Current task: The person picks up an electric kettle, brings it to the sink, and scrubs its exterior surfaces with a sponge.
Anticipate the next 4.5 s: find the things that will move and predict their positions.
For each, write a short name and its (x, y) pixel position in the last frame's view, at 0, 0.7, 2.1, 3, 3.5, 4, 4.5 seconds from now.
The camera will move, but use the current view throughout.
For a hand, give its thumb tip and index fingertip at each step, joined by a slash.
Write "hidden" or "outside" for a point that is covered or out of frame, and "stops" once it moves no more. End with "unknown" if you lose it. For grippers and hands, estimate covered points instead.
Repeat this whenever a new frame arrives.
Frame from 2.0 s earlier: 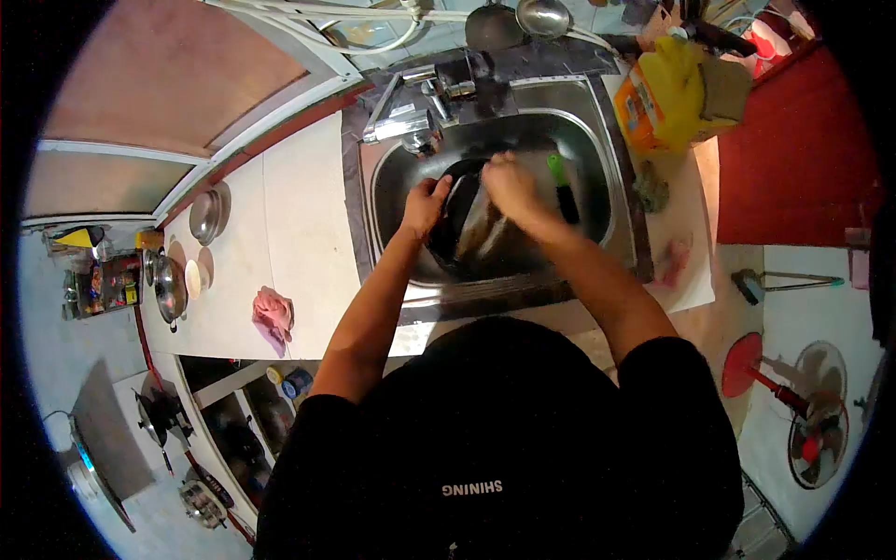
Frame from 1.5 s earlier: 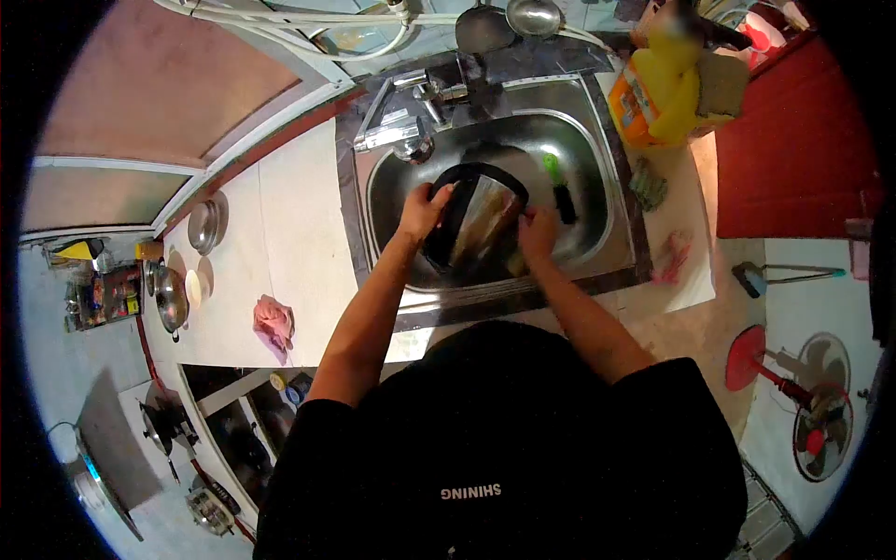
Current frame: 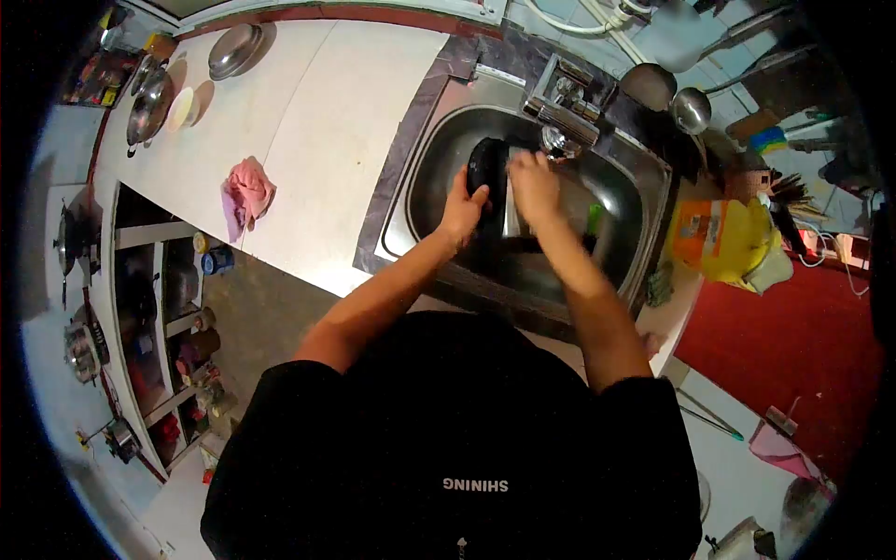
steel electric kettle with black handle: (501, 199) (519, 209) (526, 206) (500, 199) (491, 211) (504, 209) (492, 202)
small gray scouring sponge: (517, 157) hidden hidden hidden hidden hidden (541, 173)
left hand: (487, 186)/(471, 168) (503, 196)/(498, 184) (497, 186)/(492, 189) (468, 165)/(456, 186) (449, 165)/(440, 187) (465, 163)/(456, 188) (453, 162)/(447, 191)
right hand: (515, 172)/(512, 165) (523, 232)/(519, 223) (553, 236)/(551, 229) (539, 191)/(537, 178) (537, 164)/(531, 151) (539, 168)/(534, 158) (537, 192)/(533, 175)

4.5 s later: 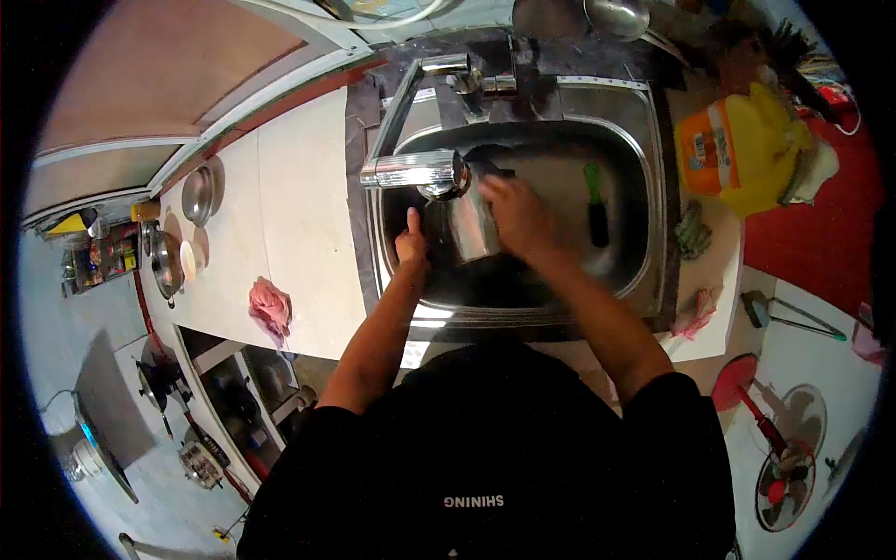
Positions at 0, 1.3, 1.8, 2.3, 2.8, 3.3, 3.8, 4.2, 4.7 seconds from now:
steel electric kettle with black handle: (473, 221) (503, 233) (510, 237) (481, 231) (501, 246) hidden hidden hidden hidden
small gray scouring sponge: (493, 179) hidden (552, 177) (503, 193) (501, 210) (484, 245) (500, 201) (480, 219) (468, 269)
left hand: (413, 206)/(426, 232) (420, 217)/(439, 237) (486, 257)/(494, 247) (475, 245)/(484, 240) (470, 261)/(471, 250) unknown
right hand: (498, 202)/(485, 186) (550, 208)/(549, 188) (549, 184)/(553, 162) (520, 209)/(505, 185) (513, 220)/(504, 205) (501, 253)/(483, 232) (513, 210)/(499, 189) (493, 226)/(472, 216) (483, 277)/(459, 273)

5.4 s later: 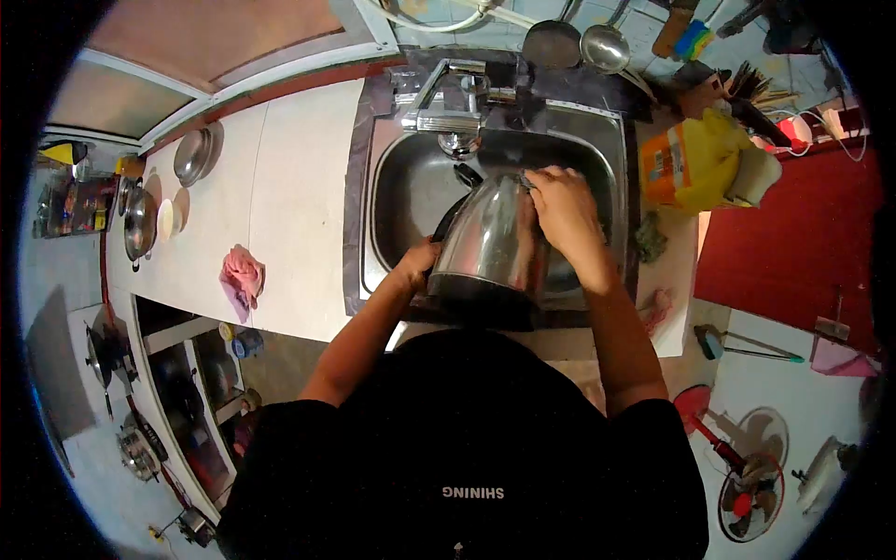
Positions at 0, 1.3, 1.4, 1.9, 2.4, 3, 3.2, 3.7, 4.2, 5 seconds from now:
steel electric kettle with black handle: (490, 245) (476, 214) (476, 210) (479, 215) (479, 200) (480, 201) (480, 208) (493, 228) (480, 228) (464, 217)
small gray scouring sponge: (529, 182) (520, 193) (526, 198) (507, 218) (524, 195) (525, 191) (491, 206) (529, 181) (520, 178) (481, 228)
left hand: (456, 248)/(460, 242) (436, 233)/(444, 240) (429, 227)/(433, 236) (445, 218)/(445, 231) (430, 178)/(444, 197) (412, 175)/(443, 193) (422, 179)/(458, 199) (464, 182)/(474, 219) (488, 204)/(480, 224) (427, 214)/(422, 194)
right hand: (537, 184)/(531, 171) (526, 198)/(518, 184) (531, 203)/(522, 190) (519, 221)/(513, 211) (532, 203)/(523, 189) (527, 205)/(521, 197) (496, 211)/(489, 202) (532, 190)/(529, 174) (527, 181)/(519, 170) (489, 238)/(480, 224)

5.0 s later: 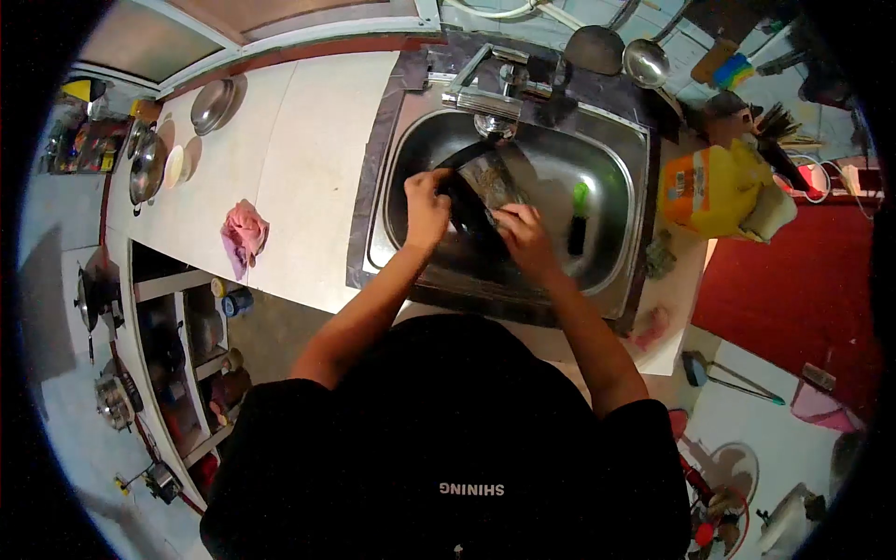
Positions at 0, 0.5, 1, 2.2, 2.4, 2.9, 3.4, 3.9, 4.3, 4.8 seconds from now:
left hand: (445, 194)/(444, 174) (443, 176)/(449, 192) (439, 173)/(453, 192) (442, 169)/(453, 190) (442, 174)/(449, 193) (430, 185)/(441, 207) (428, 185)/(442, 210) (442, 178)/(450, 202) (439, 181)/(449, 204) (441, 176)/(452, 196)
right hand: (505, 229)/(498, 213) (499, 220)/(486, 206) (472, 189)/(465, 181) (469, 147)/(475, 136) (478, 148)/(483, 138) (480, 163)/(482, 152) (493, 173)/(489, 155) (492, 170)/(490, 152) (485, 182)/(482, 159) (486, 178)/(482, 157)

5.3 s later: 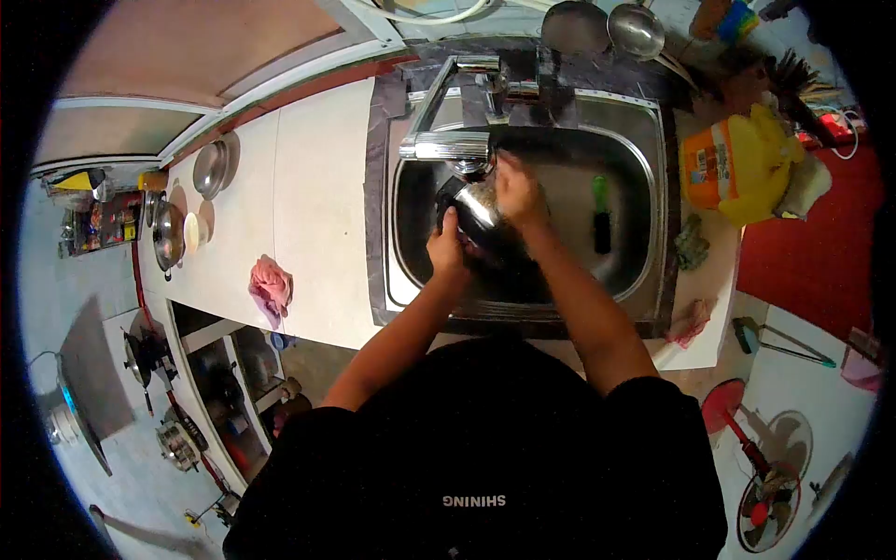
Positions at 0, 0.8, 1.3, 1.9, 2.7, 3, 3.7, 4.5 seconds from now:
steel electric kettle with black handle: (490, 224) (494, 227) (506, 225) (558, 250) (544, 233) (532, 220) (542, 229) (532, 228)
small gray scouring sponge: hidden hidden (534, 162) (562, 183) (530, 190) (520, 224) (571, 165) (497, 217)
left hand: (448, 208)/(456, 228) (446, 194)/(459, 214) (486, 206)/(480, 215) (507, 293)/(508, 266) (491, 278)/(487, 258) (486, 272)/(483, 252) (485, 276)/(483, 253) (488, 258)/(487, 234)
right hand: (501, 171)/(497, 151) (479, 184)/(468, 168) (544, 168)/(536, 152) (566, 195)/(558, 172) (543, 205)/(532, 184) (538, 242)/(524, 218) (579, 172)/(571, 153) (511, 225)/(498, 213)

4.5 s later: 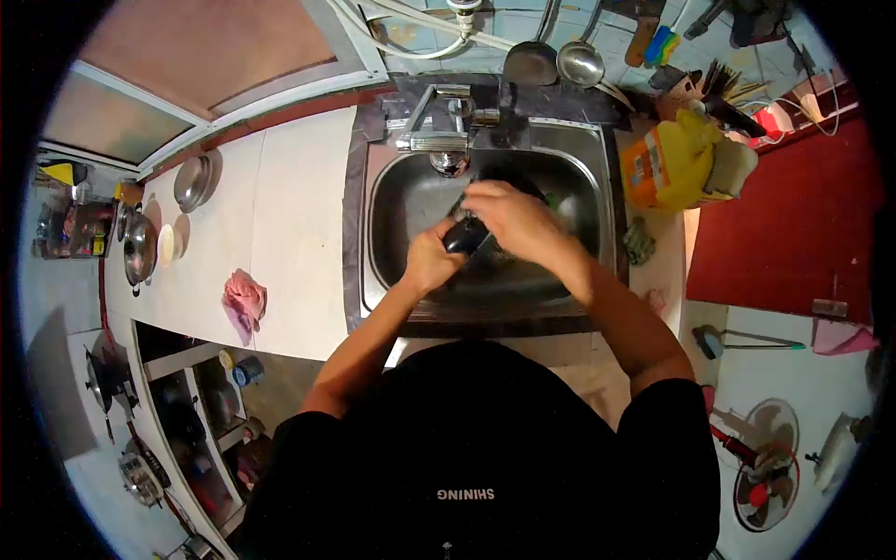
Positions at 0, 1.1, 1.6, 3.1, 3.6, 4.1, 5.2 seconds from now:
steel electric kettle with black handle: (497, 224) (503, 210) (494, 210) (497, 223) (480, 225) (481, 231) (471, 226)
small gray scouring sponge: (470, 207) (525, 194) (491, 193) (536, 170) (459, 203) (494, 180) (490, 177)
left hand: (460, 251)/(459, 232) (461, 241)/(458, 227) (456, 249)/(453, 230) (470, 232)/(468, 225) (455, 232)/(449, 236) (453, 234)/(446, 240) (445, 228)/(437, 234)
right hand: (483, 212)/(470, 205) (536, 206)/(525, 188) (506, 207)/(494, 186) (537, 183)/(537, 159) (479, 234)/(460, 210) (496, 196)/(490, 175) (495, 184)/(489, 170)

